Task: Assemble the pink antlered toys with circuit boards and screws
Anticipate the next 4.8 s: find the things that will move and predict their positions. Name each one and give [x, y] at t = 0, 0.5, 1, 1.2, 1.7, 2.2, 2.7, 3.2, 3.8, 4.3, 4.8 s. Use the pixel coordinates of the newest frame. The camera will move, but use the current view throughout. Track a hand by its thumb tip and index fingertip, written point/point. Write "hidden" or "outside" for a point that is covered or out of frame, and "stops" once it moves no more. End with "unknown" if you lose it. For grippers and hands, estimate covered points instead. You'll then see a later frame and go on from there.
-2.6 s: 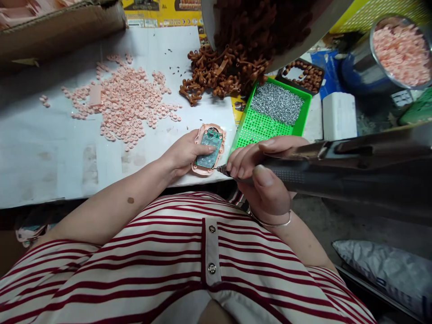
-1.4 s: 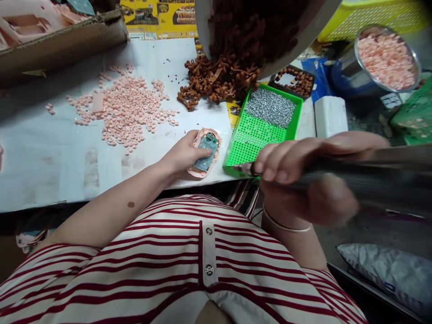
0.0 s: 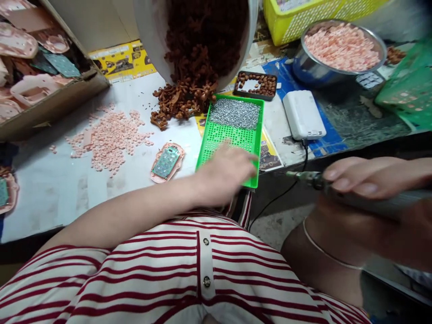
pink toy shell with fitted circuit board: [167, 163] [169, 164] [149, 168] [126, 180] [87, 190] [84, 189] [97, 192] [114, 203] [118, 201] [122, 203] [123, 202]
brown plastic antlers: hidden hidden hidden hidden hidden [151, 124] [134, 187] [125, 172] [133, 174] [134, 179] [133, 180]
left hand: [242, 177]/[248, 181] [173, 158]/[165, 140] [158, 174]/[156, 158] [132, 182]/[135, 166] [92, 188]/[107, 176] [89, 187]/[105, 176] [107, 189]/[121, 177] [122, 201]/[136, 188] [126, 199]/[140, 186] [130, 202]/[141, 193] [131, 202]/[142, 193]

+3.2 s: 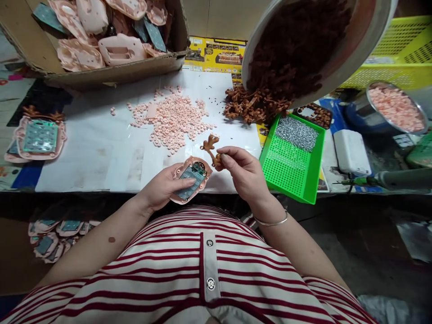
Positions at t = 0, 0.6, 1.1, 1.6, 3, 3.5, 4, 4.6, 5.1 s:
pink toy shell with fitted circuit board: [191, 180] [191, 178] [194, 182] [194, 181] [183, 165] [58, 138] [42, 133] stops
brown plastic antlers: [213, 153] [204, 157] [207, 162] [207, 162] [190, 141] [62, 121] hidden hidden hidden
pink toy shell with wires: [121, 50] [121, 50] [121, 50] [121, 50] [121, 50] [121, 50] [121, 50] [123, 44] outside
left hand: [199, 180]/[202, 171] [200, 179]/[201, 170] [203, 183]/[203, 177] [204, 183]/[202, 178] [191, 162]/[193, 156] [83, 142]/[62, 131] [55, 85]/[24, 61] [120, 50]/[113, 43] outside
right hand: [223, 157]/[219, 153] [213, 163]/[205, 157] [209, 158]/[204, 149] [205, 161]/[202, 153] [209, 162]/[209, 166] [198, 177]/[202, 181] [201, 174]/[202, 183] [202, 169]/[201, 182] [203, 170]/[201, 178]

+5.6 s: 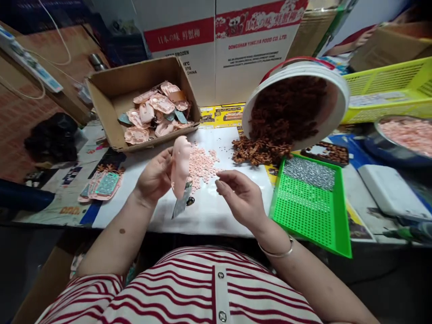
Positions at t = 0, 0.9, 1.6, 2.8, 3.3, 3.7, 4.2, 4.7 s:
pink toy shell with wires: [180, 167] [194, 192] [194, 192] [215, 223] [216, 221] [217, 221] [216, 226] [200, 211]
green and brown circuit board: [181, 202] [214, 217] [217, 209] [232, 239] [232, 240] [231, 235] [231, 229] [230, 223]
small round black speaker: [190, 201] [228, 227] [232, 202] [224, 204] [224, 202] [227, 204] [216, 205] [199, 194]
left hand: [178, 154]/[181, 152] [184, 179]/[202, 172] [186, 179]/[199, 172] [215, 212]/[226, 205] [222, 215]/[229, 204] [226, 217]/[230, 201] [224, 208]/[224, 205] [208, 194]/[205, 192]
right hand: [215, 184]/[214, 179] [229, 208]/[226, 192] [233, 208]/[231, 197] [229, 209]/[227, 203] [227, 209]/[226, 203] [227, 208]/[226, 203] [224, 212]/[215, 204] [235, 232]/[225, 210]

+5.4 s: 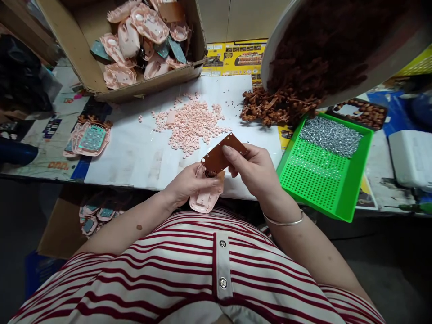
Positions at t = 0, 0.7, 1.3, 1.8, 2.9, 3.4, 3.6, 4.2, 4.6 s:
pink toy shell with wires: [206, 191] [208, 187] [206, 188] [206, 193] [203, 180] [200, 177] [201, 179] [200, 178] [198, 176]
green and brown circuit board: [224, 155] [231, 157] [244, 179] [233, 197] [219, 190] [215, 188] stops
small round black speaker: hidden hidden [212, 171] [215, 175] [205, 165] [205, 165] [205, 162] [202, 161] [200, 160]
left hand: [224, 182]/[220, 174] [226, 172]/[217, 168] [208, 158]/[219, 169] [221, 177]/[224, 179] [209, 154]/[213, 158] [201, 147]/[214, 156] [203, 150]/[214, 158] [209, 157]/[211, 159] [208, 156]/[208, 159]
right hand: [221, 149]/[225, 163] [226, 155]/[231, 160] [240, 178]/[241, 181] [239, 190]/[230, 200] [208, 168]/[206, 164] [209, 167]/[205, 161] [211, 166]/[205, 160] [209, 165]/[207, 161] [208, 172]/[211, 152]

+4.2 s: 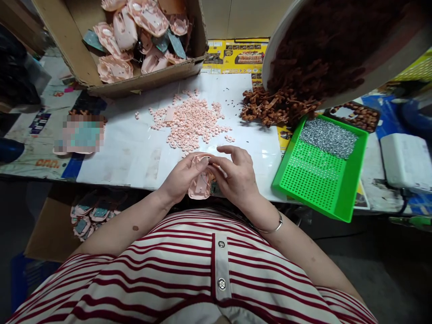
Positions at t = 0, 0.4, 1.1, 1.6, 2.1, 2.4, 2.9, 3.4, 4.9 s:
pink toy shell with wires: [200, 178] [199, 176] [192, 177] [199, 187] stops
green and brown circuit board: [215, 186] [214, 188] [221, 184] [219, 155] [224, 157] [226, 176] [227, 165] [222, 163] [214, 152]
small round black speaker: [203, 160] [200, 159] [196, 160] [203, 171] [202, 168] [202, 167] [201, 168] hidden [198, 166]
left hand: [210, 157]/[212, 158] [210, 156]/[208, 159] [203, 155]/[201, 157] [203, 156]/[215, 170] [217, 174]/[209, 165] [213, 173]/[207, 166] [214, 179]/[209, 159] [210, 176]/[207, 161] [207, 174]/[208, 165]
right hand: [210, 165]/[207, 161] [209, 172]/[212, 151] [233, 184]/[227, 171] [232, 148]/[234, 158] [236, 146]/[238, 158] [235, 170]/[236, 171] [228, 160]/[236, 156] [224, 157]/[231, 154] [220, 152]/[224, 139]

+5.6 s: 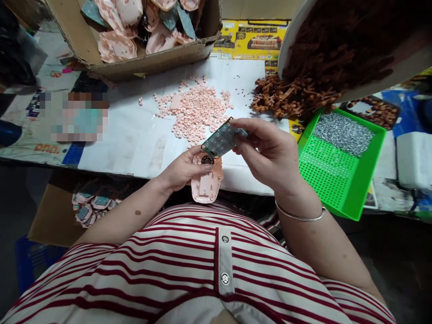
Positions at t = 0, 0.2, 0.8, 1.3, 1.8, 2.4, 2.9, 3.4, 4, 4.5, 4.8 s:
pink toy shell with wires: [206, 178] [206, 177] [204, 173] [201, 171] [201, 170] [197, 166] [199, 170] [194, 169] stops
green and brown circuit board: [223, 140] [226, 141] [217, 157] [206, 174] [222, 156] [225, 172] [237, 166] [231, 173] [219, 175] stops
small round black speaker: [207, 161] [205, 159] hidden hidden [198, 154] [196, 149] [197, 152] [194, 151] [199, 152] stops
left hand: [217, 169]/[214, 151] [215, 167]/[209, 152] [210, 161]/[203, 149] [208, 164]/[200, 153] [208, 164]/[203, 141] [199, 146]/[195, 138] [201, 147]/[196, 143] [200, 149]/[200, 151] [201, 148]/[206, 150] [190, 137]/[209, 148] [190, 139]/[207, 149]
right hand: [235, 141]/[227, 126] [239, 139]/[235, 127] [236, 160]/[231, 159] [218, 186]/[212, 191] [232, 164]/[233, 163] [243, 178]/[228, 182] [252, 176]/[241, 175] [250, 181]/[235, 183] [217, 153]/[207, 148] [203, 154]/[194, 152] [201, 154]/[196, 153]

